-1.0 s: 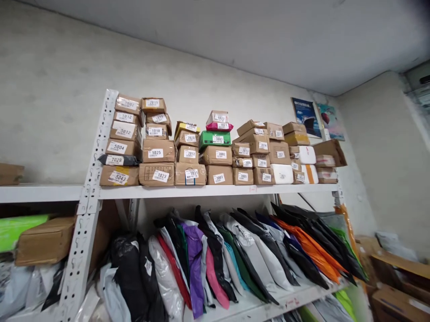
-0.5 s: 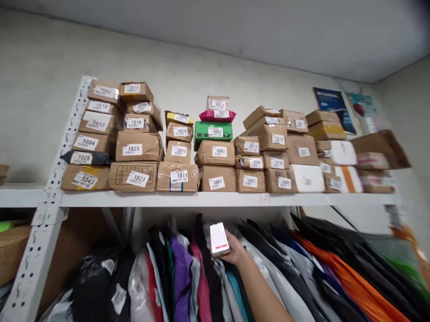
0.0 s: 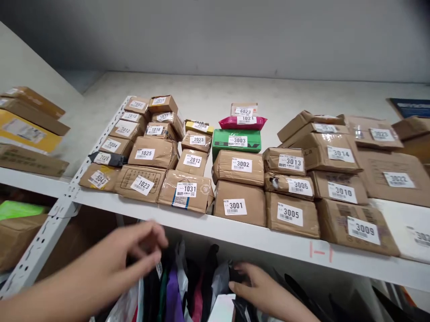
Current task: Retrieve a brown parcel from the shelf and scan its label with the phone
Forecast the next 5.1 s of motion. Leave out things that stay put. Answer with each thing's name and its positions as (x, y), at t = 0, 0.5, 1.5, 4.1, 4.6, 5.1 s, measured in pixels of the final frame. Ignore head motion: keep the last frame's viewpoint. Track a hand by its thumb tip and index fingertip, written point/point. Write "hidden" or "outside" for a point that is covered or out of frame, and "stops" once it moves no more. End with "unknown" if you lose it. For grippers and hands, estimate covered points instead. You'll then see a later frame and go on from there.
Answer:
brown cardboard parcel with printed characters: (191, 163) (189, 158) (229, 145) hidden hidden hidden
smartphone: (222, 309) (222, 309) (222, 309) (229, 284) hidden hidden
brown box labeled 2023: (197, 141) (201, 139) (201, 141) (219, 152) hidden hidden
left hand: (166, 233)/(167, 231) (183, 148)/(203, 116) (182, 152)/(201, 117) unknown
right hand: (229, 276)/(228, 267) (178, 162)/(205, 147) (226, 130)/(288, 97) (212, 300)/(236, 295) unknown

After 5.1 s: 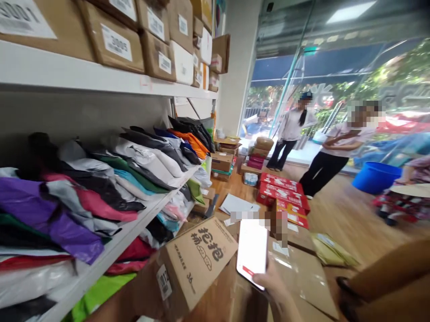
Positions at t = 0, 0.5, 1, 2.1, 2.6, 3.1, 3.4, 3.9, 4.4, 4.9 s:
brown cardboard parcel with printed characters: hidden (271, 245) (281, 231) (258, 213) (255, 212) (253, 211) (251, 213) (251, 212) (304, 217) (361, 239)
smartphone: (252, 250) (272, 250) (283, 271) (282, 241) (281, 241) (278, 243) (277, 240) (274, 240) (285, 263) (329, 278)
right hand: (255, 274)/(245, 241) (284, 284)/(265, 247) (289, 248)/(274, 248) (292, 245)/(288, 227) (288, 241)/(285, 228) (284, 243)/(284, 230) (284, 242)/(282, 226) (281, 241)/(280, 224) (305, 250)/(294, 247) unknown

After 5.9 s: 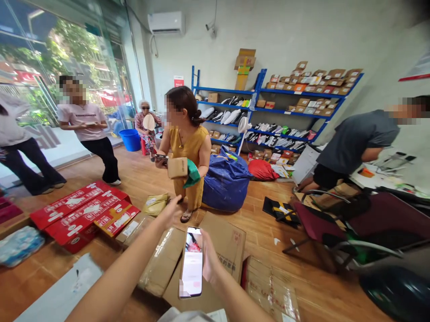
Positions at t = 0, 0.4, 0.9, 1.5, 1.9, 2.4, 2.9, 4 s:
smartphone: (193, 261) (176, 254) (150, 253) (141, 260) (137, 262) (138, 261) (140, 262) (139, 257)
right hand: (199, 230)/(188, 239) (183, 223)/(178, 236) (159, 235)/(151, 237) (147, 253)/(144, 241) (138, 258)/(138, 244) (141, 243)/(139, 245) (145, 238)/(142, 248) (147, 262)/(140, 244)

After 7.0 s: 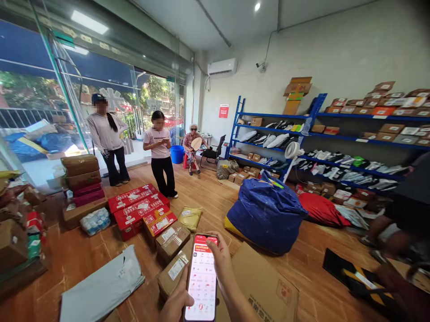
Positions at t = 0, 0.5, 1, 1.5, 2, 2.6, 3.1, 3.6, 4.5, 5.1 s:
smartphone: (202, 277) (199, 276) (196, 266) (198, 264) (198, 263) (199, 263) (199, 262) (199, 263) (199, 262) (196, 260)
left hand: (191, 299)/(191, 258) (190, 303)/(188, 257) (187, 299)/(183, 250) (194, 275)/(186, 248) (190, 295)/(186, 247) (190, 294)/(189, 248) (191, 294)/(189, 245) (191, 294)/(190, 248) (190, 291)/(189, 247) (189, 289)/(183, 247)
right hand: (206, 237)/(207, 235) (206, 242)/(203, 243) (204, 268)/(197, 252) (203, 288)/(200, 253) (198, 279)/(200, 252) (199, 266)/(199, 250) (208, 270)/(201, 250) (201, 268)/(200, 250) unknown

